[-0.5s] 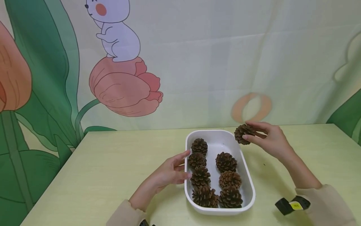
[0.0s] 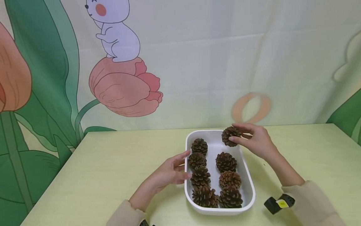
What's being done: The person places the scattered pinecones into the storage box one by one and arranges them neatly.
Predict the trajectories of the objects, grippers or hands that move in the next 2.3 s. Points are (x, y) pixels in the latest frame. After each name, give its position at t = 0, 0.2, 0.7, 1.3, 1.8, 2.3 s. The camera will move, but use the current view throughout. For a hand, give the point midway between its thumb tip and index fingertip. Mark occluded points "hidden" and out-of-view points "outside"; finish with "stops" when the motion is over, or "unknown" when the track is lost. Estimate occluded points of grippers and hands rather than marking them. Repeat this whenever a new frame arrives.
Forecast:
brown pinecone: (231, 136) (228, 138) (224, 140) (224, 142) (218, 147) (218, 147)
right hand: (227, 130) (224, 131) (219, 135) (218, 138) (217, 140) (216, 141)

